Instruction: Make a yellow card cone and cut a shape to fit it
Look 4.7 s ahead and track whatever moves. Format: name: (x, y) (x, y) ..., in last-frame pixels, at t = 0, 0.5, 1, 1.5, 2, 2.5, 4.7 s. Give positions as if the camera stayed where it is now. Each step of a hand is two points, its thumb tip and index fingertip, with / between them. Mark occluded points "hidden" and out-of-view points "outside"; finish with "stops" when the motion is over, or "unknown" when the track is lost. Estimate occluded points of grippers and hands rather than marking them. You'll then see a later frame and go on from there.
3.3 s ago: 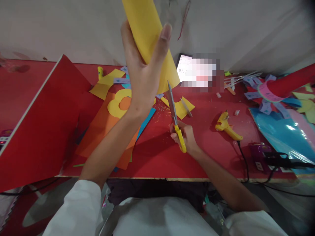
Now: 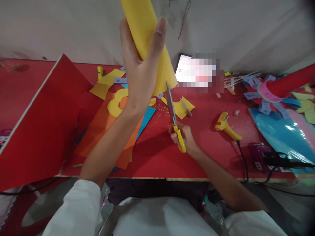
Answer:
left hand: (163, 17)/(155, 28) (158, 16)/(152, 28) (156, 20)/(150, 26) (157, 19)/(156, 33) (155, 22)/(149, 28) (156, 15)/(147, 18) (123, 3)/outside

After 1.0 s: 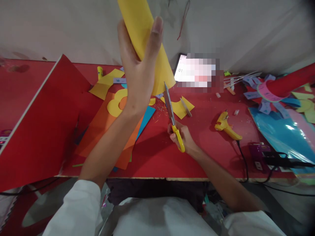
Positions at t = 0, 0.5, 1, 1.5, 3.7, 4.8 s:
left hand: (154, 20)/(148, 26) (155, 19)/(154, 33) (153, 22)/(148, 28) (154, 15)/(145, 19) (121, 3)/outside (150, 15)/(139, 10)

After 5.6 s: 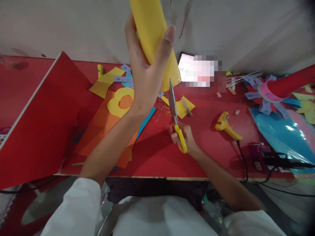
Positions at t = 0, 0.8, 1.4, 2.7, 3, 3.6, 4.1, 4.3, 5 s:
yellow card cone: (155, 35) (158, 34) hidden (156, 35) (156, 36) (148, 35) (152, 37) stops
left hand: (168, 27)/(161, 12) (141, 6)/(153, 13) unknown

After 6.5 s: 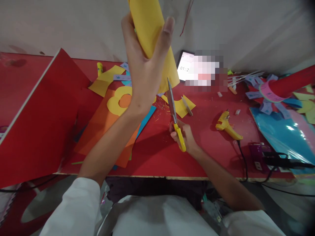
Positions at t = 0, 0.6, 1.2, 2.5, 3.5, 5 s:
yellow card cone: (152, 35) (150, 35) (146, 35) (145, 33) (121, 9) (193, 101)
scissors with yellow and red handles: (175, 121) (175, 121) (173, 122) (172, 120) (164, 117) (119, 110)
left hand: (167, 19)/(160, 23) (165, 17)/(157, 19) (161, 14)/(154, 12) (158, 18)/(146, 19) outside (165, 111)/(167, 106)
right hand: (168, 132)/(173, 132) (170, 132)/(171, 133) (162, 134)/(172, 133) (164, 131)/(174, 132) (168, 124)/(170, 115) (183, 102)/(179, 91)

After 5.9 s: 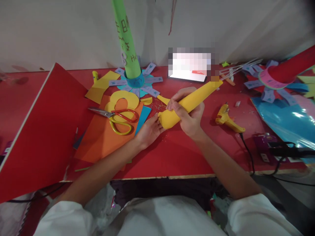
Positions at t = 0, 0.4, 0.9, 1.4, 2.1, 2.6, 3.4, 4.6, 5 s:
yellow card cone: (187, 105) (179, 109) (177, 104) (170, 104) (174, 100) (171, 106) (179, 105) stops
left hand: (159, 113)/(165, 115) (160, 117)/(162, 116) (175, 126)/(167, 98) (173, 118)/(170, 101) (174, 118)/(172, 107) (159, 103)/(158, 102) (158, 115)/(162, 107) (162, 121)/(161, 111) (159, 118)/(159, 110)
right hand: (174, 104)/(174, 100) (167, 106)/(169, 105) (164, 105)/(166, 105) (181, 112)/(180, 107) (172, 119)/(180, 84) (156, 103)/(164, 105) (167, 101)/(171, 106) (172, 97)/(175, 104) (170, 100)/(173, 106)

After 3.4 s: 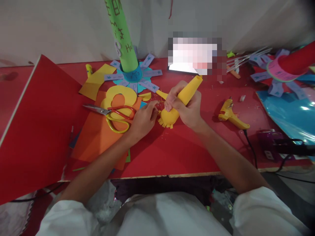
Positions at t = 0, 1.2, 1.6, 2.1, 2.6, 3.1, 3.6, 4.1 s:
yellow card cone: (181, 102) (183, 102) (181, 103) (179, 102) (168, 98) (161, 101) (153, 100) (151, 100)
left hand: (157, 112)/(161, 103) (161, 118)/(161, 107) (158, 115)/(159, 106) (181, 118)/(169, 85) (181, 109)/(173, 82) (179, 108)/(174, 82) (166, 103)/(160, 77) (165, 105)/(159, 80)
right hand: (167, 97)/(172, 102) (173, 92)/(175, 100) (170, 96)/(174, 102) (164, 99)/(170, 104) (182, 97)/(177, 95) (177, 114)/(182, 118) stops

